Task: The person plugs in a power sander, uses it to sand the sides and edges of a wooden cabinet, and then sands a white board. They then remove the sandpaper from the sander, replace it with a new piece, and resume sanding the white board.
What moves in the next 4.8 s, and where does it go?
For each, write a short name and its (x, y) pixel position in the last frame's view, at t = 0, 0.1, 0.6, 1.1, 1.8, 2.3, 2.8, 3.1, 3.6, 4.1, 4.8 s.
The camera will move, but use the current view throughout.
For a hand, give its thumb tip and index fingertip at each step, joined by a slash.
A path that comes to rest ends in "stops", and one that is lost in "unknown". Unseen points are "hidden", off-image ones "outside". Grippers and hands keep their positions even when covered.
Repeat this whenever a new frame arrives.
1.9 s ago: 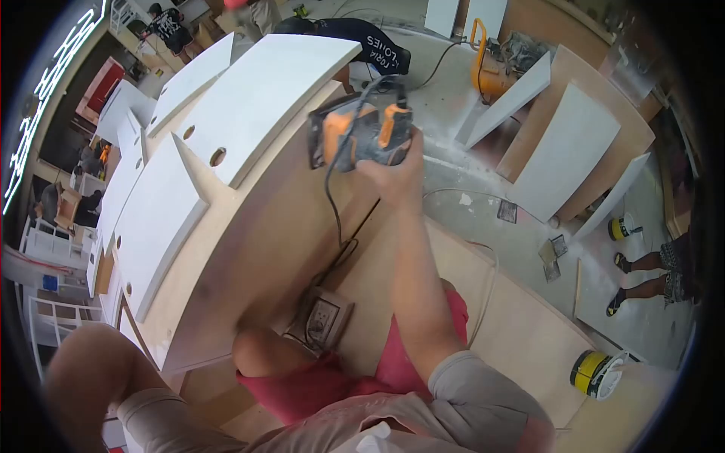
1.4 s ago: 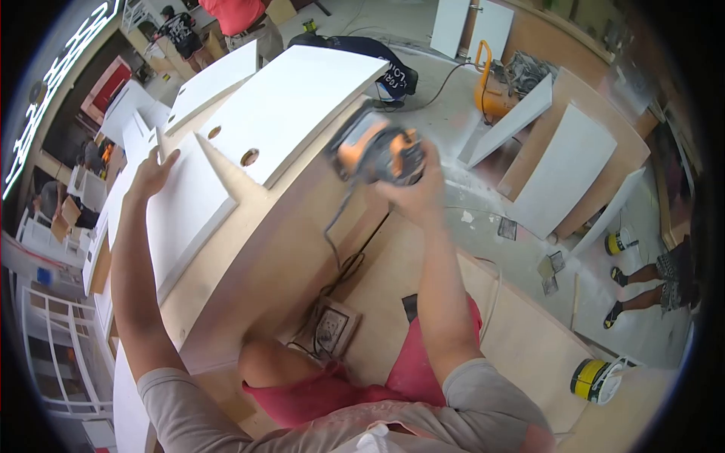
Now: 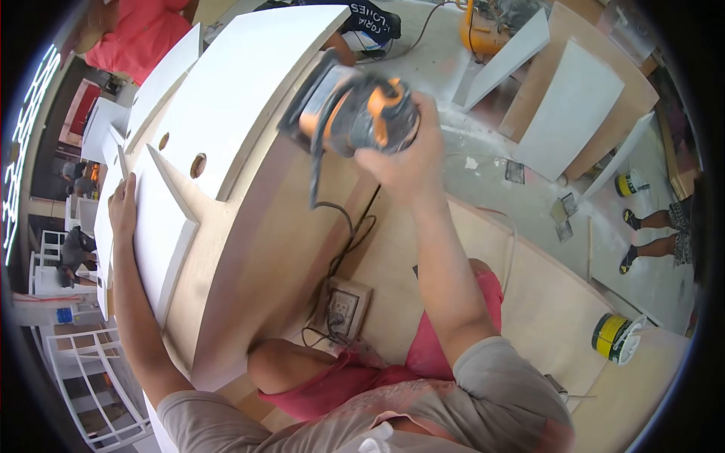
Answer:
orange and grey corded power sander: (349, 111) (365, 101) (355, 114) (380, 138) (375, 190) (387, 188) (389, 179) (384, 179) (389, 182) (387, 168) (382, 176)
right hand: (369, 144)/(394, 99) (375, 127)/(409, 92) (359, 142)/(404, 102) (388, 146)/(410, 143) (385, 190)/(402, 187) (399, 184)/(405, 189) (403, 173)/(401, 179) (402, 174)/(401, 177) (403, 180)/(406, 183) (402, 169)/(412, 171) (399, 171)/(404, 180)

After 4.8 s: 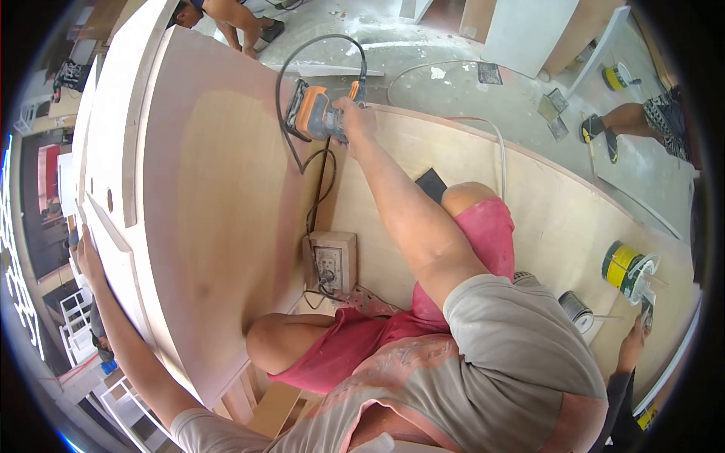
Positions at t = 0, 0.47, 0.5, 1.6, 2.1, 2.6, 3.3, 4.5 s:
orange and grey corded power sander: (319, 114) (318, 123) (319, 124) (284, 90) (307, 112) (328, 127) (322, 114) (329, 127)
right hand: (335, 103)/(348, 110) (337, 112)/(352, 121) (337, 114)/(351, 122) (302, 72)/(311, 67) (319, 115)/(342, 97) (339, 119)/(350, 119) (336, 102)/(338, 106) (341, 122)/(345, 122)

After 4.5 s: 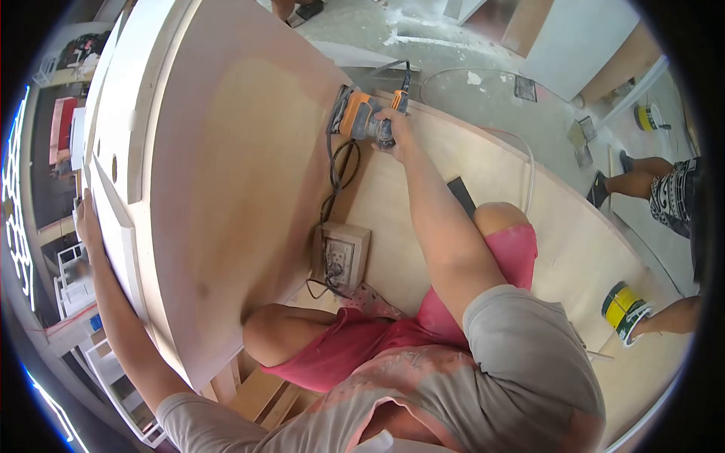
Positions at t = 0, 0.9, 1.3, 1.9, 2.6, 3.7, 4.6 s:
orange and grey corded power sander: (364, 118) (376, 103) (365, 105) (344, 71) (357, 92) (357, 117) (359, 133)
wooden power outlet box: (342, 256) (342, 256) (342, 256) (342, 256) (342, 256) (394, 275) (397, 299)
left hand: (86, 192)/(87, 195) (84, 191)/(91, 195) (84, 188)/(85, 189) (335, 238)/(327, 214) (326, 157)/(317, 167) (438, 271)/(435, 270) (384, 188)/(386, 185)
right hand: (378, 115)/(380, 115) (391, 98)/(401, 101) (382, 99)/(394, 98) (371, 64)/(385, 62) (375, 92)/(386, 82) (371, 114)/(371, 105) (373, 127)/(363, 126)

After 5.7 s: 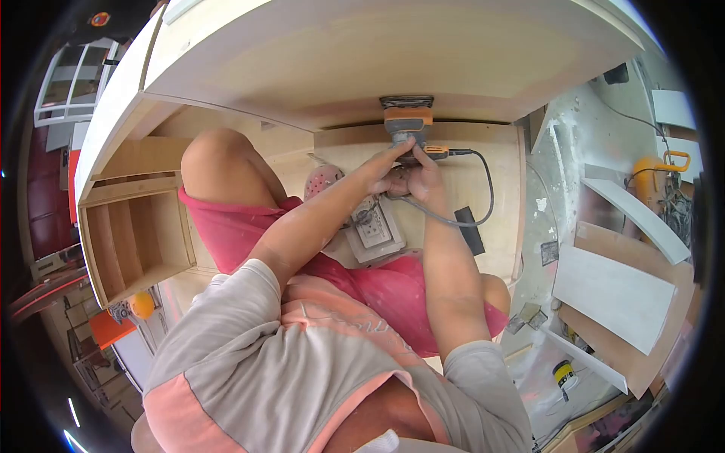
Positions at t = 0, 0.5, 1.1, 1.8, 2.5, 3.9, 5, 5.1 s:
orange and grey corded power sander: (408, 127) (347, 133) (313, 136) (368, 125) (402, 120) (393, 122) (444, 123) (439, 122)
left hand: (413, 145)/(416, 159) (356, 141)/(354, 140) (312, 143)/(317, 143) (375, 135)/(380, 136) (406, 129)/(407, 132) (399, 134)/(388, 135) (327, 82)/(322, 52) (231, 24)/outside
right hand: (416, 147)/(404, 144) (355, 163)/(349, 159) (307, 176)/(314, 176) (346, 148)/(356, 142) (390, 145)/(389, 141) (389, 146)/(386, 140) (457, 139)/(450, 135) (451, 137)/(443, 134)

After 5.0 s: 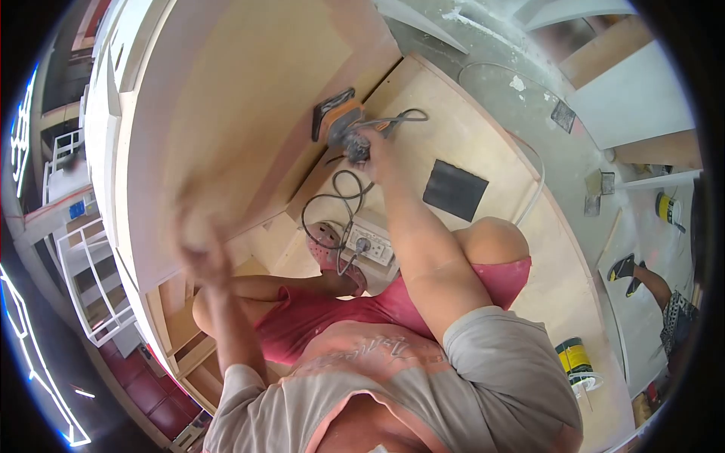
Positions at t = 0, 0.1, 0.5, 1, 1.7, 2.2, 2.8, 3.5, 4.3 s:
orange and grey corded power sander: (342, 125) (339, 128) (378, 79) (381, 80) (372, 90) (371, 92) (346, 111) (337, 119) (367, 86)
left hand: (205, 217)/(180, 211) (135, 242)/(107, 253) (112, 231)/(107, 232) (112, 232)/(107, 234) (360, 118)/(342, 87) (367, 127)/(372, 152) (308, 211)/(312, 235) (303, 269)/(298, 253) (306, 322)/(311, 311)
right hand: (363, 125)/(358, 127) (358, 128)/(352, 132) (405, 76)/(396, 80) (401, 78)/(400, 81) (384, 87)/(389, 76) (409, 82)/(402, 76) (378, 101)/(356, 105) (349, 109)/(348, 118) (379, 80)/(382, 84)

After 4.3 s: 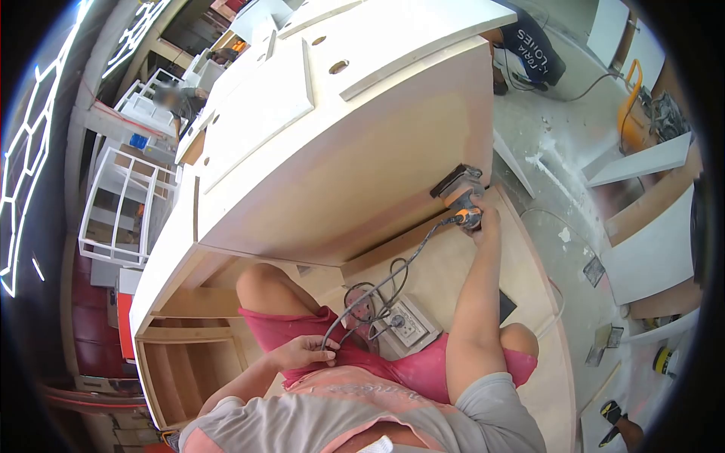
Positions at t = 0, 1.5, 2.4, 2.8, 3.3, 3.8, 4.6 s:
orange and grey corded power sander: (462, 197) (337, 262) (402, 270) (291, 330) (259, 380) (274, 356) (287, 335)
left hand: (332, 355)/(339, 350) (227, 209)/(215, 191) (233, 233)/(221, 214) (253, 340)/(295, 346) (240, 378)/(256, 383) (243, 356)/(263, 359) (266, 342)/(274, 341)
right hand: (474, 196)/(472, 200) (330, 276)/(337, 273) (380, 284)/(425, 276) (256, 339)/(319, 350) (237, 375)/(278, 407) (245, 355)/(279, 370) (330, 391)/(333, 388)

